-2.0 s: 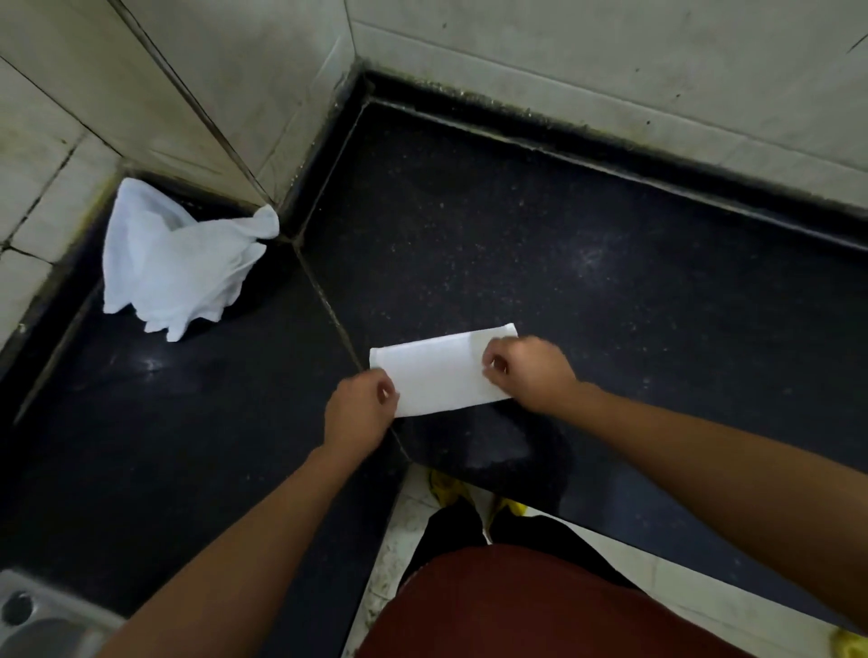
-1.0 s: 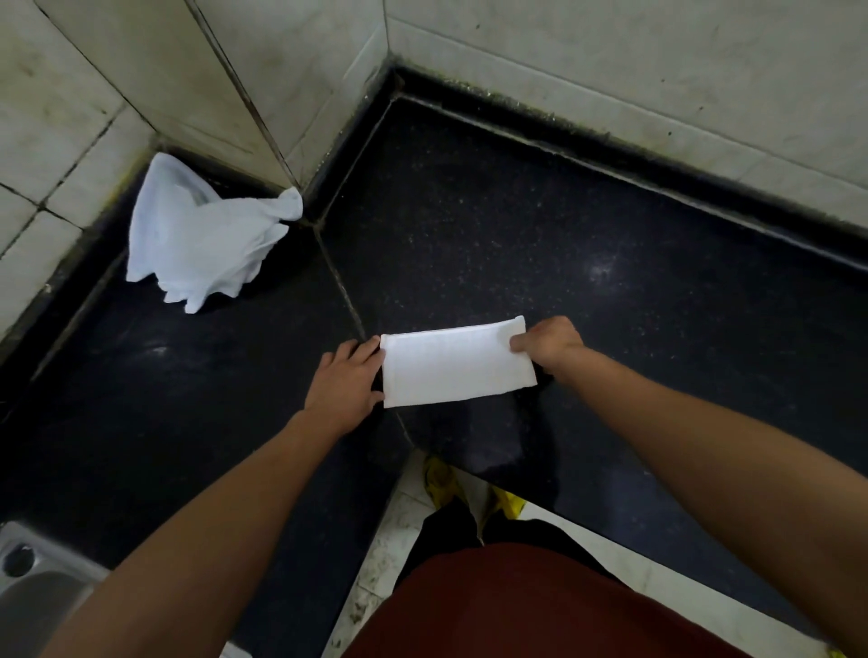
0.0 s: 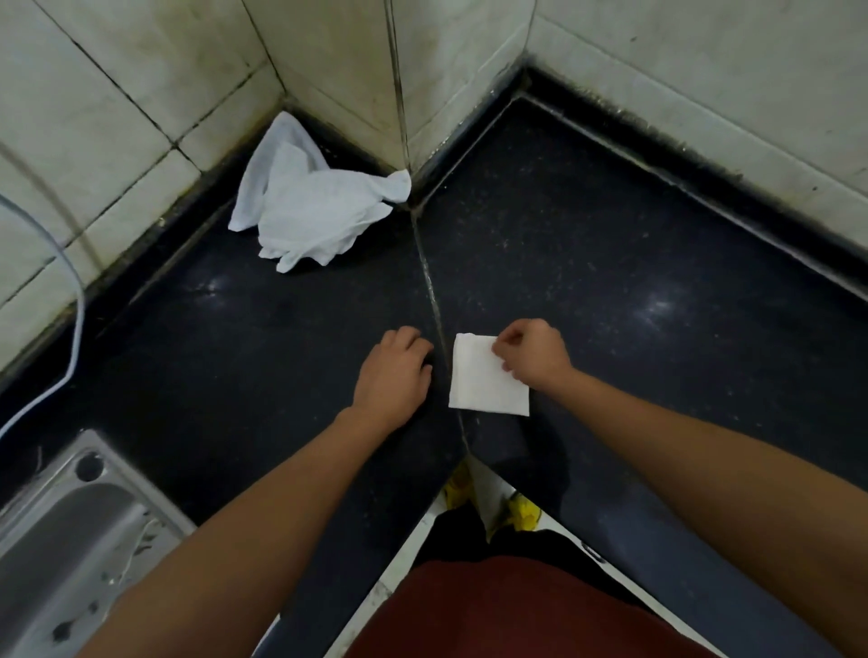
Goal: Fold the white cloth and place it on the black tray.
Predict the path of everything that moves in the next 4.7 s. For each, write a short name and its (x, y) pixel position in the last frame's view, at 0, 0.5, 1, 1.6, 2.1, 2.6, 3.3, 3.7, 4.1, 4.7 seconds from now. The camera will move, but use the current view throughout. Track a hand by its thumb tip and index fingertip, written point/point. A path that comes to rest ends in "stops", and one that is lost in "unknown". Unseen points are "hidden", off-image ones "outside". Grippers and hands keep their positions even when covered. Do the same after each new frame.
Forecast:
white square cloth: (486, 376) (497, 373) (499, 372) (555, 404) outside outside hidden hidden hidden hidden
left hand: (429, 362)/(429, 341) (468, 392)/(475, 342) (469, 390)/(474, 369) (500, 404)/(504, 395) (798, 588)/(769, 555) outside unknown
right hand: (497, 346)/(499, 349) (522, 376)/(521, 362) (523, 394)/(535, 392) (574, 413)/(571, 408) (864, 644)/(860, 626) outside unknown

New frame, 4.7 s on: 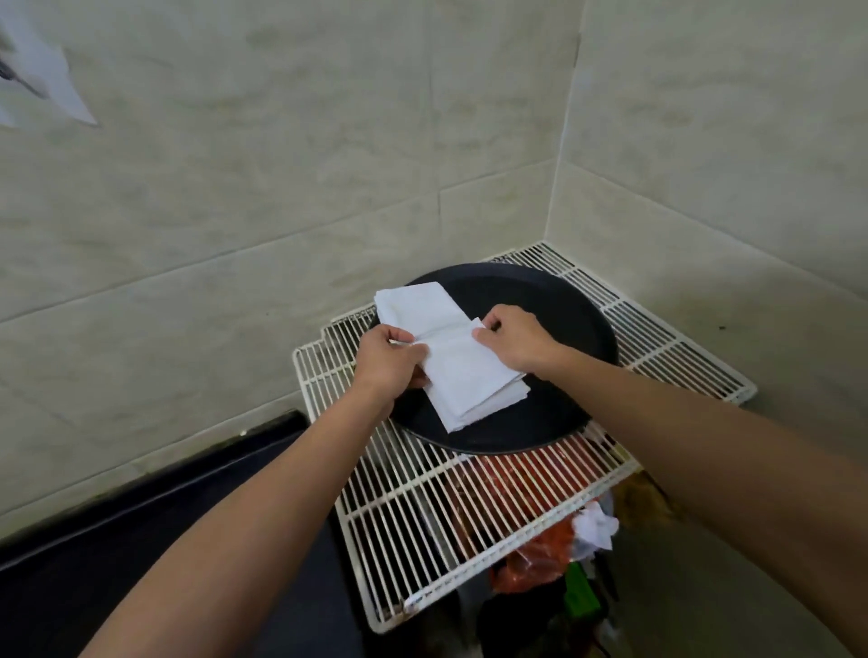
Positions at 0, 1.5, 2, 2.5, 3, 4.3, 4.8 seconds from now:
white square cloth: (468, 368) (489, 444) hidden hidden hidden hidden hidden
left hand: (422, 349)/(411, 342) outside unknown
right hand: (475, 329)/(484, 333) outside outside unknown

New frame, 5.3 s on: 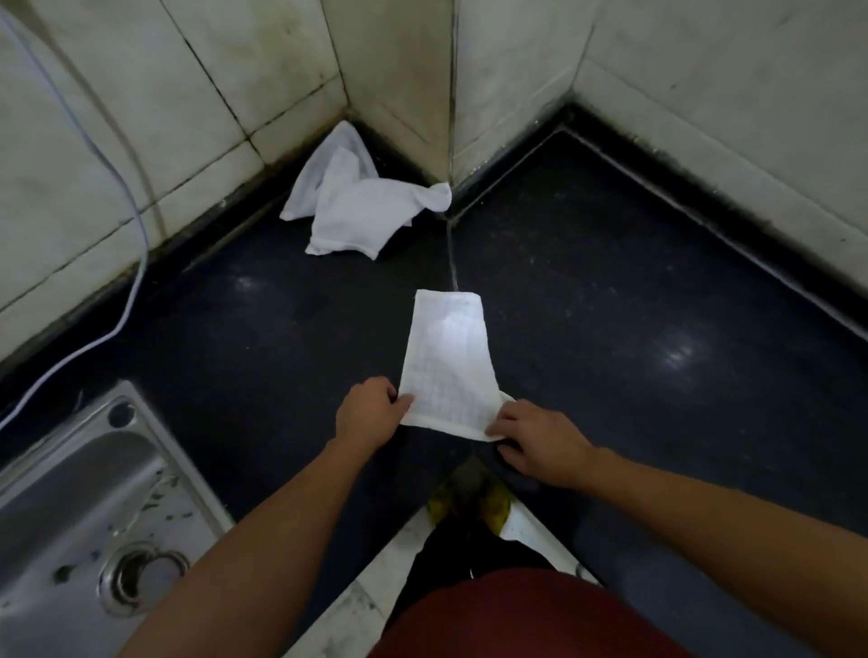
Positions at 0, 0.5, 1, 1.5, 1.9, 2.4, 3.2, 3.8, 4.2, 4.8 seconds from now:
white square cloth: (450, 366) (416, 395) (412, 399) (435, 405) (441, 421) (439, 418) (425, 399) (426, 418) (420, 396) (418, 387)
left hand: (409, 393)/(395, 403) (358, 443)/(353, 454) (384, 456)/(376, 416) (402, 460)/(387, 437) (381, 375)/(375, 362) (374, 387)/(372, 384) (432, 499)/(410, 473) (418, 508)/(411, 505) (344, 410)/(351, 403) (342, 383)/(338, 377)
right hand: (500, 441)/(485, 426) (488, 356)/(487, 346) (449, 382)/(451, 365) (500, 381)/(505, 367) (487, 386)/(495, 366) (465, 364)/(466, 357) (487, 465)/(493, 434) (513, 464)/(511, 458) (468, 357)/(466, 351) (460, 331)/(465, 314)

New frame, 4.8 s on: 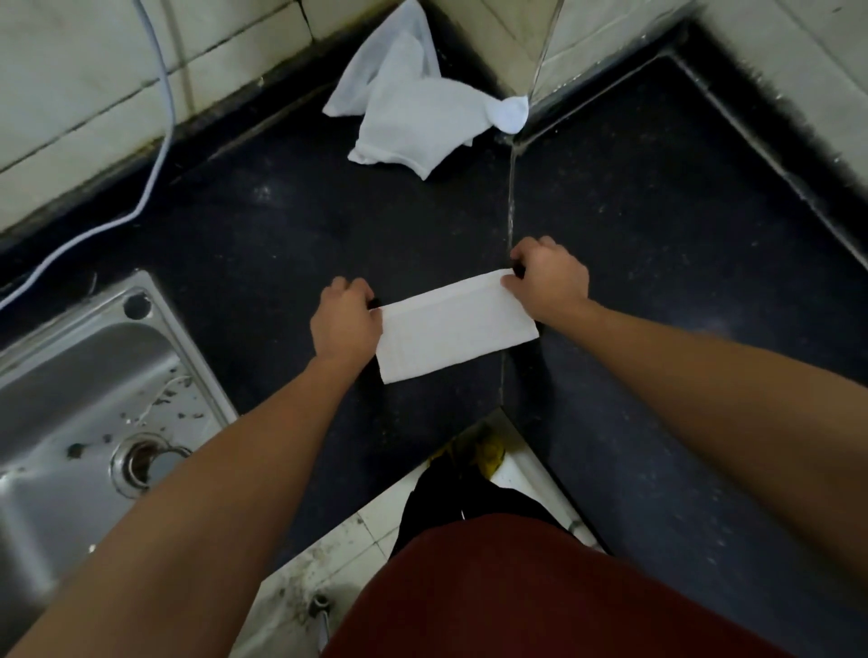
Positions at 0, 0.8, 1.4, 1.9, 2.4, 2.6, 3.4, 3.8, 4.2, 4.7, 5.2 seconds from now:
white square cloth: (453, 327) (451, 326) (412, 338) (407, 337) (410, 338) (412, 337) (410, 338) (424, 338) (574, 366) outside outside
left hand: (372, 309)/(368, 302) (396, 367)/(389, 329) (355, 362)/(349, 336) (317, 393)/(306, 372) (389, 358)/(389, 326) (391, 367)/(382, 325) (375, 316)/(368, 297) (402, 311)/(408, 286) (545, 339)/(542, 336) outside outside
right hand: (509, 274)/(517, 256) (508, 295)/(527, 282) (437, 313)/(448, 303) (375, 342)/(385, 330) (431, 293)/(424, 290) (433, 310)/(422, 293) (434, 290)/(445, 275) (444, 311)/(438, 304) (610, 376)/(601, 358) outside outside

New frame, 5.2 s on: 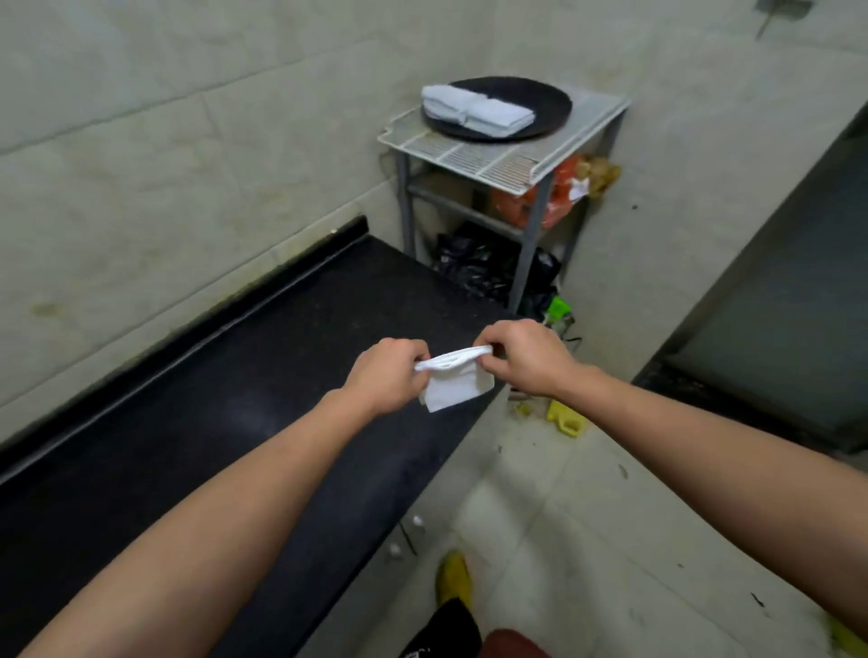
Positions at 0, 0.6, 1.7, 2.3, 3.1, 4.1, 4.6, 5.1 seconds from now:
white square cloth: (456, 379) (611, 176) (489, 50) (466, 81) (477, 68) hidden hidden hidden
left hand: (421, 372)/(426, 374) (588, 176)/(585, 173) (465, 43)/(454, 38) (449, 77)/(436, 76) (454, 98)/(447, 106) outside outside outside
right hand: (485, 359)/(474, 355) (640, 161)/(637, 164) (487, 36)/(488, 41) (468, 72)/(459, 67) (482, 50)/(472, 51) outside outside outside

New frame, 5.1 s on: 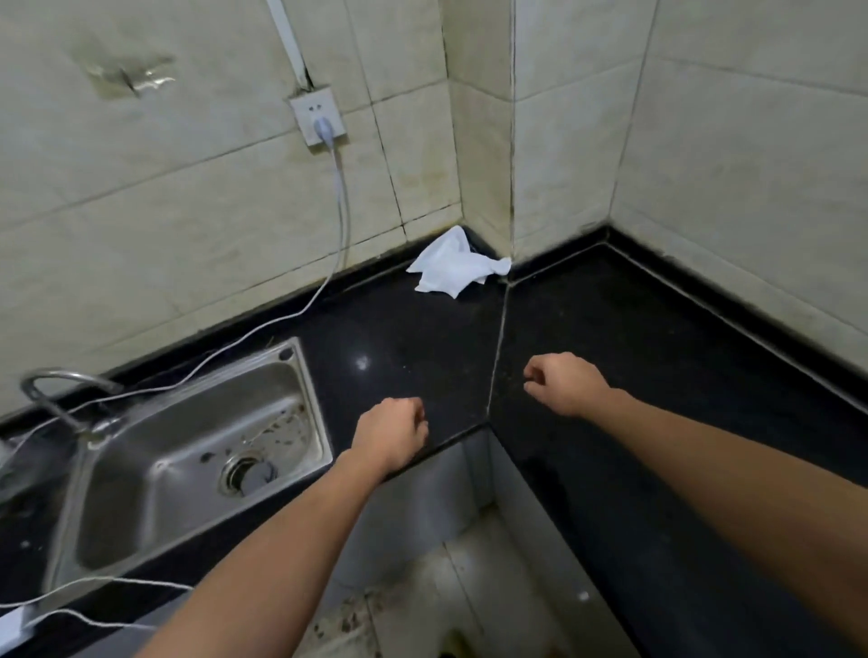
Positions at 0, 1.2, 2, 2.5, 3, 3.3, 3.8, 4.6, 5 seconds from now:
white square cloth: (457, 270) (450, 266) (456, 322) (438, 328) (423, 328) (428, 335) (431, 328) (417, 354) (411, 342)
left hand: (426, 419)/(422, 419) (370, 332)/(369, 337) (432, 360)/(420, 362) (389, 360)/(385, 361) (409, 362)/(396, 376) (406, 373)/(397, 392) (398, 341)/(395, 345) (384, 393)/(382, 388) (387, 389)/(391, 386)
right hand: (526, 382)/(527, 376) (451, 278)/(455, 287) (469, 358)/(478, 365) (479, 322)/(483, 307) (468, 321)/(471, 324) (473, 334)/(476, 335) (468, 344)/(471, 346) (470, 365)/(468, 366) (457, 334)/(460, 338)

